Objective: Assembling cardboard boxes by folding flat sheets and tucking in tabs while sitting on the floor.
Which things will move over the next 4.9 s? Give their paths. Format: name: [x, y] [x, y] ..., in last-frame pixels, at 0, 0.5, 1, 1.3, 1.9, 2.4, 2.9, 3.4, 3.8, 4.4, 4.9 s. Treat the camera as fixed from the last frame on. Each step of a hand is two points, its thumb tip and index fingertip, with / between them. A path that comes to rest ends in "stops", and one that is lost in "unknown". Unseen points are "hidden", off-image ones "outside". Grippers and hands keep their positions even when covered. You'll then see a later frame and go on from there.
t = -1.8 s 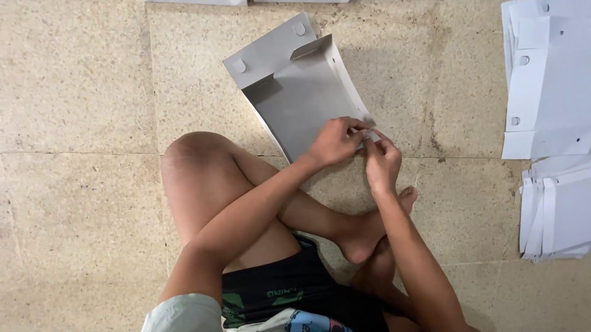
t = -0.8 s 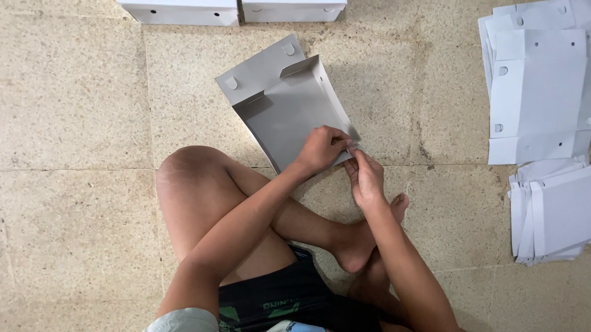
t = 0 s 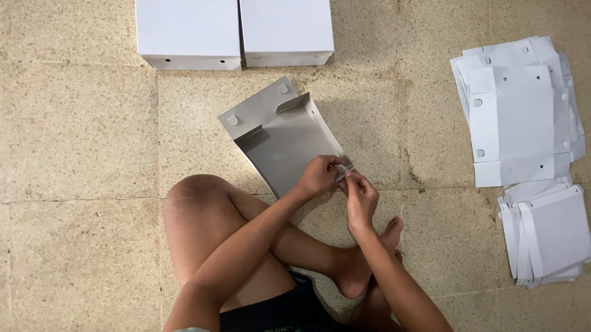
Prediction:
open white cardboard box with gray interior: [286, 148] [285, 146] [285, 147] [286, 147] [315, 150] [331, 136] [347, 130] [334, 139] [331, 137] [326, 143] [327, 141]
left hand: [339, 171]/[344, 166] [337, 168]/[342, 165] [338, 168]/[341, 164] [338, 168]/[339, 164] [332, 201]/[338, 202] [289, 190]/[284, 157] [314, 164]/[281, 135] [292, 157]/[284, 160] [294, 162]/[282, 151] [294, 168]/[279, 153] [290, 161]/[280, 151]
right hand: [347, 173]/[345, 177] [345, 176]/[349, 166] [338, 178]/[348, 162] [338, 178]/[349, 163] [374, 163]/[372, 155] [351, 175]/[361, 155] [320, 178]/[321, 165] [351, 163]/[397, 135] [346, 174]/[372, 140] [358, 168]/[362, 156] [356, 167]/[364, 147]

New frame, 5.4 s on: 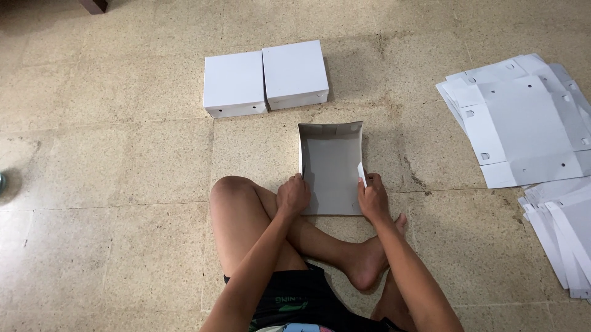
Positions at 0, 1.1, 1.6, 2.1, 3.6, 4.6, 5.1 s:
open white cardboard box with gray interior: [331, 167] [329, 154] [329, 153] [331, 157] [327, 157] stops
left hand: [304, 184]/[299, 183] [310, 184]/[301, 180] [308, 184]/[303, 165] [307, 193]/[307, 189] stops
right hand: [361, 179]/[363, 177] [358, 176]/[365, 175] [352, 182]/[357, 165] [362, 194]/[365, 194] [358, 189]/[355, 186] [359, 190]/[356, 187] [358, 191]/[351, 179]

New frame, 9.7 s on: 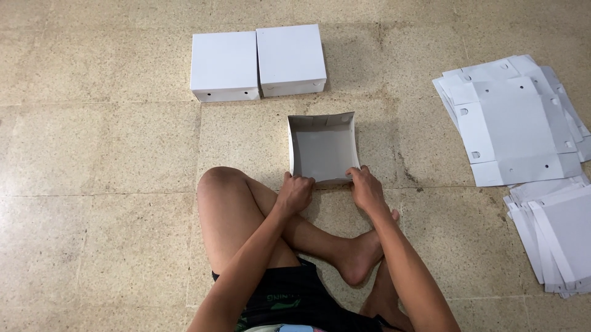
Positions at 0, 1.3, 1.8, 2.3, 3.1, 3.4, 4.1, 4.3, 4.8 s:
open white cardboard box with gray interior: [322, 150] [323, 151] [322, 156] [330, 166] [309, 165] [311, 162] [309, 156] stops
left hand: [307, 187]/[311, 187] [305, 186]/[309, 186] [305, 192]/[309, 186] [310, 204]/[314, 196] [326, 212]/[331, 197] [323, 209]/[326, 192] [320, 195]/[328, 186] stops
right hand: [356, 185]/[349, 173] [357, 189]/[352, 183] [355, 191]/[350, 191] [363, 200]/[361, 169] [342, 179]/[343, 176] [333, 194]/[332, 199] stops

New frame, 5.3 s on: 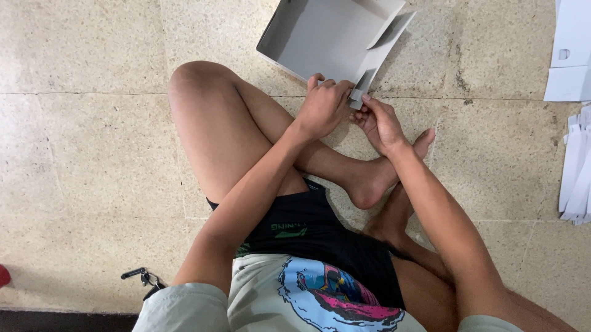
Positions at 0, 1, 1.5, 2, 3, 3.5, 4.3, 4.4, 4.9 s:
open white cardboard box with gray interior: [332, 37] [331, 39] [332, 38] [331, 37] [348, 61] [334, 56] [319, 46] stops
left hand: [344, 90]/[351, 89] [348, 94]/[351, 90] [349, 95]/[354, 82] [351, 96]/[349, 92] [342, 128]/[349, 119] [348, 107]/[338, 109] [360, 87]/[372, 76] [360, 83]/[371, 80] [366, 76]/[378, 71]
right hand: [366, 97]/[364, 107] [364, 99]/[359, 101] [354, 104]/[353, 102] [354, 102]/[350, 108] [400, 91]/[440, 68] [388, 99]/[393, 89] [366, 86]/[397, 74] [372, 83]/[398, 74] [377, 75]/[378, 81]

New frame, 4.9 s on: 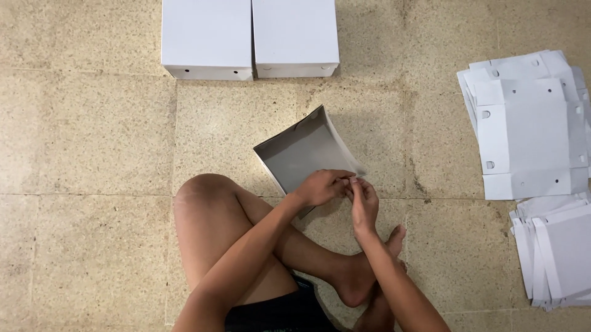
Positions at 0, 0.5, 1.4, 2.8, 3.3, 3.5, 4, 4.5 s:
open white cardboard box with gray interior: [307, 159] [306, 161] [305, 163] [299, 167] [299, 166] [300, 166] [295, 165] [322, 141]
left hand: [345, 181]/[353, 177] [345, 183]/[353, 175] [349, 185]/[355, 170] [346, 176]/[349, 173] [348, 176]/[347, 176] [348, 174]/[346, 174] [342, 172]/[341, 178] [303, 197]/[303, 173]
right hand: [353, 179]/[353, 182] [355, 178]/[352, 178] [360, 180]/[356, 179] [355, 183]/[353, 185] [355, 182]/[352, 184] [358, 181]/[356, 180] [353, 183]/[351, 169] [348, 184]/[350, 182]

